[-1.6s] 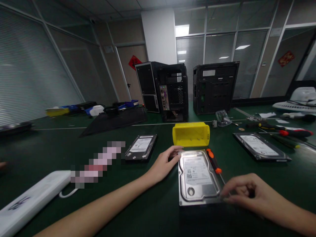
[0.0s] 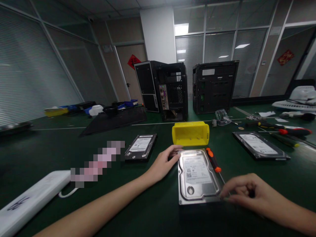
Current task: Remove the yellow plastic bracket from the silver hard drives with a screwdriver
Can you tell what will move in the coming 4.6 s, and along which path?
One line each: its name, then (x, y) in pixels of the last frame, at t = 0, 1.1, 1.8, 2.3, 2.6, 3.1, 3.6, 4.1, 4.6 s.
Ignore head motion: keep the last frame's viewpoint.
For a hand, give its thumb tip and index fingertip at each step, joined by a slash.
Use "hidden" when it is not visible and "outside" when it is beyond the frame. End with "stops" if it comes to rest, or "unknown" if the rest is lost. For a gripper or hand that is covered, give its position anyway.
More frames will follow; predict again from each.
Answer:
silver hard drive: (198, 176) (198, 176) (197, 174) (191, 165) stops
orange and black screwdriver: (218, 169) (218, 169) (218, 169) (218, 169) (218, 169) (218, 169) (221, 172) (214, 145) hidden
left hand: (181, 154)/(184, 147) (181, 154)/(184, 148) (170, 143)/(176, 140) (177, 148)/(175, 137) (179, 152)/(175, 139) (179, 153)/(177, 141) (179, 153)/(177, 141) (180, 153)/(179, 142) (181, 155)/(179, 141)
right hand: (226, 200)/(220, 200) (226, 205)/(215, 185) (215, 195)/(210, 168) (208, 187)/(207, 161) (219, 158)/(214, 153) (210, 158)/(206, 145) (213, 160)/(208, 146) (219, 133)/(207, 128) (229, 138)/(218, 135)

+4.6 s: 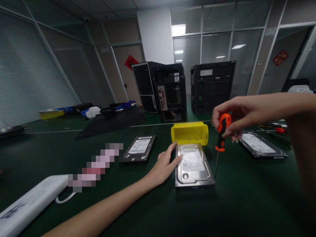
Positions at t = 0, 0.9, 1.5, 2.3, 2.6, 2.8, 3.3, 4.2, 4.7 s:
right hand: (229, 139)/(218, 136) (225, 146)/(212, 140) (220, 145)/(212, 142) (206, 133)/(212, 143) (210, 133)/(209, 140) (211, 136)/(214, 146) (208, 137)/(217, 146) (207, 128)/(210, 138) (216, 138)/(213, 138)

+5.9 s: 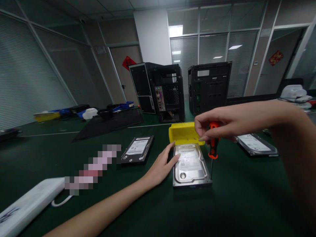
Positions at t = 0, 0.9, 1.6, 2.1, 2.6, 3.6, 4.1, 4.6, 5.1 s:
left hand: (178, 155)/(176, 142) (178, 154)/(177, 141) (177, 155)/(175, 159) (178, 155)/(175, 163) stops
right hand: (207, 142)/(207, 142) (209, 144)/(204, 141) (214, 146)/(207, 144) (217, 146)/(205, 136) (204, 131)/(206, 136) (209, 135)/(207, 138) (204, 129)/(208, 139) (206, 141)/(204, 145) (202, 138)/(202, 141)

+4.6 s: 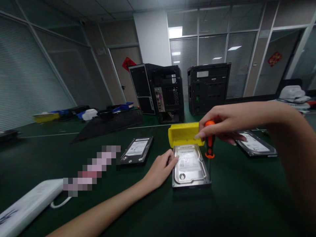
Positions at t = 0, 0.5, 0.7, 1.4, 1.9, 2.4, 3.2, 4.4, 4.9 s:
right hand: (205, 142)/(204, 145) (201, 139)/(201, 142) (198, 128)/(199, 138) (201, 139)/(211, 146) (201, 127)/(204, 135) (199, 132)/(198, 139) (199, 128)/(200, 138) (197, 132)/(206, 144) (200, 137)/(199, 141)

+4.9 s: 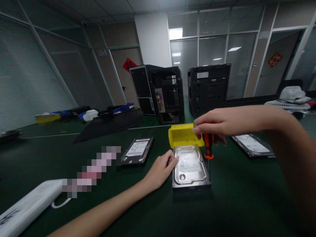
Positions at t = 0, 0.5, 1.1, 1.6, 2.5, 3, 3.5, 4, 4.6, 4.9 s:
right hand: (199, 138)/(199, 142) (190, 134)/(201, 145) (195, 128)/(199, 140) (197, 136)/(203, 139) (202, 136)/(198, 140) (203, 132)/(203, 140) (205, 137)/(207, 142) (203, 136)/(204, 141) (205, 140)/(204, 146) (204, 140)/(208, 145)

